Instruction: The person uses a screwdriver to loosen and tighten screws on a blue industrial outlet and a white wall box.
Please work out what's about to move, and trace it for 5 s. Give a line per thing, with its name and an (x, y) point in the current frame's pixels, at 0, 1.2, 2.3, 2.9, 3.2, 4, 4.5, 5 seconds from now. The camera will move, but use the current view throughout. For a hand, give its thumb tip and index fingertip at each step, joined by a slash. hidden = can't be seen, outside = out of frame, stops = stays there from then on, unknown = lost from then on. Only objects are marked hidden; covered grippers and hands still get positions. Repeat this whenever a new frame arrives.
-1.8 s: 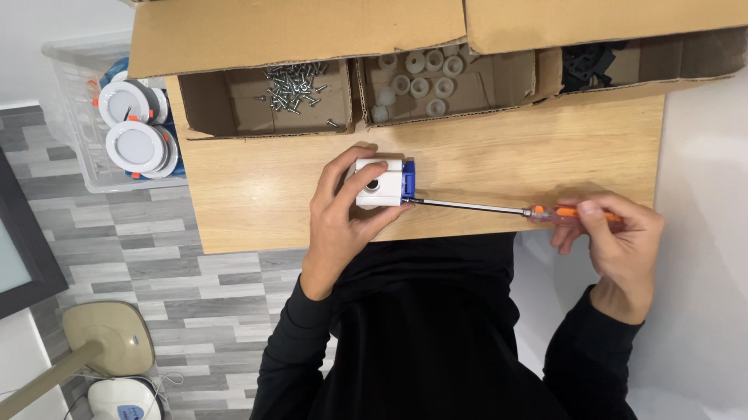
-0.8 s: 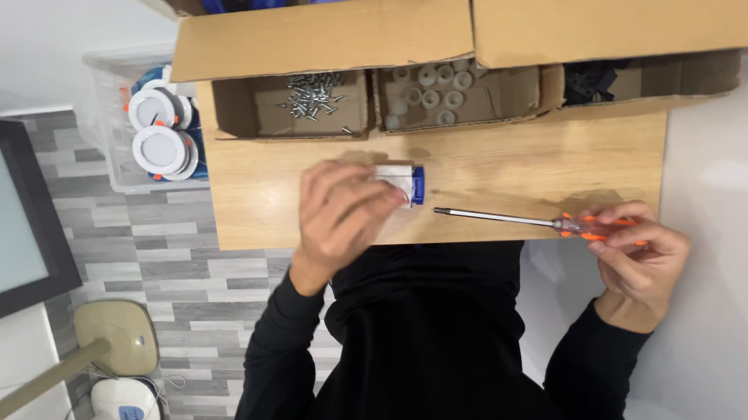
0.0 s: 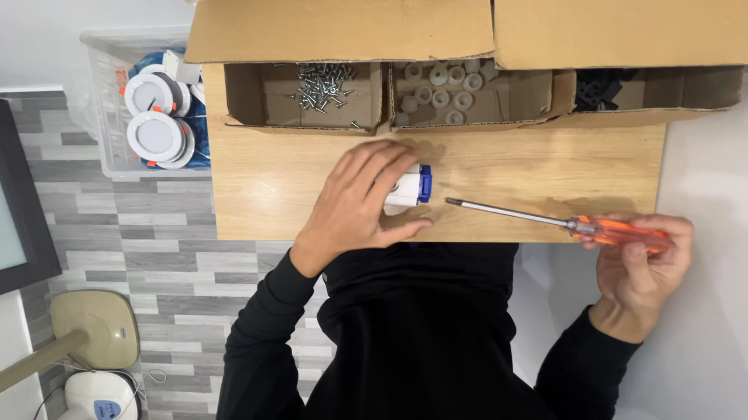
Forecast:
orange-handled screwdriver: (563, 223) (532, 224) (530, 223) (529, 225) (532, 222) (529, 228) stops
left hand: (434, 223)/(417, 158) (431, 217)/(425, 193) stops
right hand: (631, 244)/(639, 229) (602, 221)/(584, 220) (576, 225)/(578, 213) (580, 215)/(569, 215) (571, 238)/(584, 225) (584, 234)/(573, 218) (566, 251)/(582, 236) (579, 236)/(576, 226)

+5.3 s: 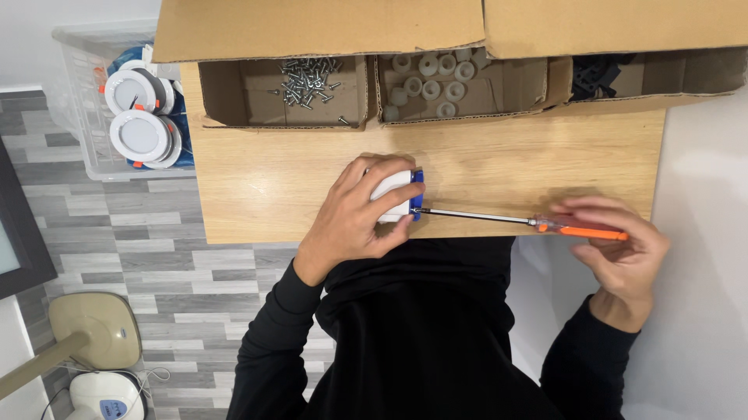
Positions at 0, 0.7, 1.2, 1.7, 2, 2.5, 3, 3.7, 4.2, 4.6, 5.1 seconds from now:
orange-handled screwdriver: (529, 222) (529, 222) (530, 222) (546, 212) (543, 183) (535, 184) (535, 184) (534, 184) (552, 172) (554, 195) (544, 216)
left hand: (413, 211)/(420, 189) (409, 208)/(416, 190) (415, 206)/(417, 190) (421, 201)/(416, 196) (333, 106)/(308, 111) outside/(249, 414) (269, 378)/(264, 333) outside/(252, 414) (400, 311)/(398, 269) (430, 221)/(411, 173) (434, 232)/(411, 206)
right hand: (578, 231)/(577, 212) (583, 224)/(565, 213) (572, 242)/(580, 234) (589, 233)/(599, 229) (581, 207)/(593, 206) (578, 204)/(586, 198) (579, 203)/(585, 200) (581, 201)/(586, 199) (601, 200)/(612, 184) (633, 201)/(629, 193) (618, 221)/(617, 211)

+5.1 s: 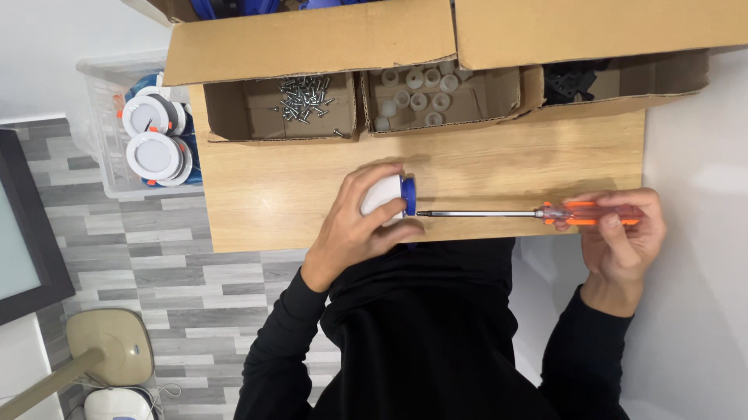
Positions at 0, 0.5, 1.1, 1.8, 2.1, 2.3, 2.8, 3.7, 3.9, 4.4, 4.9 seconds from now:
orange-handled screwdriver: (535, 213) (526, 217) (528, 218) (525, 221) stops
left hand: (425, 230)/(402, 205) (421, 222)/(408, 207) (419, 221)/(410, 207) (418, 219)/(416, 206) (419, 219)/(415, 205) (419, 219)/(416, 204) (418, 218)/(416, 204) (419, 214)/(426, 202) (420, 215)/(425, 203) (420, 215)/(426, 205) (414, 216)/(425, 204)
right hand: (607, 215)/(606, 206) (597, 219)/(598, 207) (594, 216)/(596, 205) (569, 233)/(581, 216) (583, 217)/(564, 205) (573, 220)/(568, 208) (577, 211)/(559, 209) (568, 224)/(569, 213) (565, 237)/(579, 209) (558, 232)/(573, 212) (568, 219)/(570, 207)

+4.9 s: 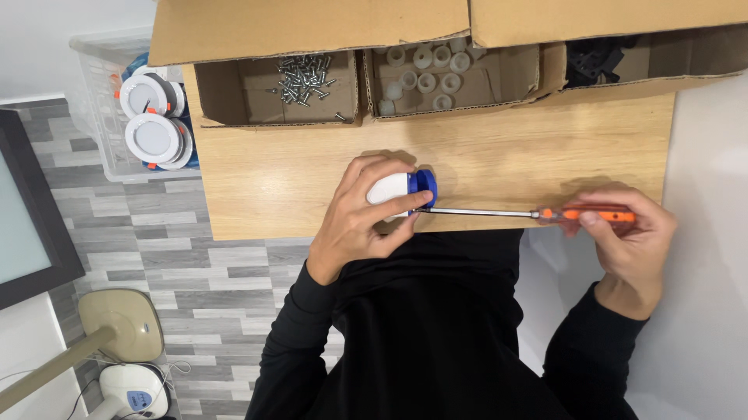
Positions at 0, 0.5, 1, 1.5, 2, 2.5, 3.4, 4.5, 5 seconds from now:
orange-handled screwdriver: (533, 213) (531, 213) (533, 213) (536, 210) (543, 217) (548, 211) (561, 194) (540, 206) (535, 207)
left hand: (418, 207)/(430, 195) (412, 208)/(429, 194) (414, 208)/(428, 194) (414, 206)/(429, 194) (422, 205)/(429, 195) (420, 202)/(419, 197) (429, 223)/(410, 166) (424, 202)/(421, 186) (422, 200)/(424, 188)
right hand: (581, 212)/(584, 198) (591, 199)/(577, 195) (602, 208)/(586, 193) (584, 223)/(605, 205) (606, 224)/(609, 214) (613, 225)/(615, 215) (630, 215)/(644, 200) (615, 220)/(621, 200) (605, 216)/(608, 200)

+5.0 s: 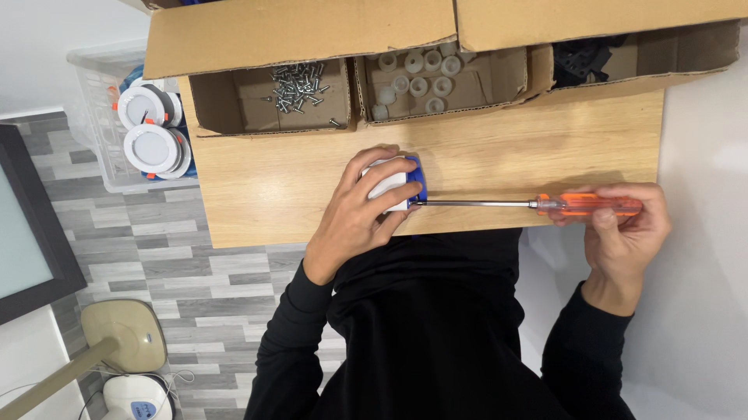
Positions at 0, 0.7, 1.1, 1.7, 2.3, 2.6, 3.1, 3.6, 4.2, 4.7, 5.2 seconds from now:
right hand: (600, 211)/(603, 195) (593, 217)/(596, 208) (582, 216)/(590, 191) (577, 210)/(579, 195) (579, 198)/(568, 196) (570, 225)/(584, 212) (576, 210)/(574, 198) (589, 204)/(576, 194) (580, 208)/(580, 187) (568, 211)/(585, 196) (575, 204)/(581, 190)

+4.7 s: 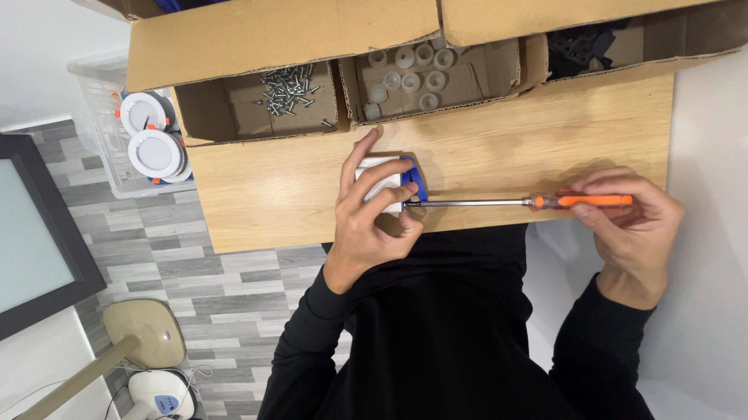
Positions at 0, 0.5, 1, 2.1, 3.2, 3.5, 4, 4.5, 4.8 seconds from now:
orange-handled screwdriver: (525, 202) (526, 204) (527, 203) (532, 199) (536, 204) (536, 203) (549, 210) (567, 192) (552, 169)
white wall box with blue outlet: (388, 184) (390, 186) (391, 187) (396, 207) (397, 203) (395, 202) (395, 203) (401, 200) (401, 200)
small silver screw: (408, 204) (408, 204) (408, 202) (415, 199) (413, 200) (412, 200) (422, 211) (343, 164) (276, 123)
left hand: (402, 205)/(414, 195) (403, 206)/(414, 196) (403, 208)/(414, 200) (410, 220)/(419, 211) (411, 218)/(419, 210) (411, 217)/(418, 210) (419, 209)/(417, 215) (395, 192)/(394, 188) (290, 123)/(275, 142)
right hand: (572, 208)/(589, 193) (579, 200)/(585, 186) (591, 181)/(575, 177) (607, 194)/(594, 180) (591, 215)/(606, 207) (610, 199)/(598, 189) (624, 227)/(617, 214) (644, 215)/(641, 204) (616, 182)/(619, 180)

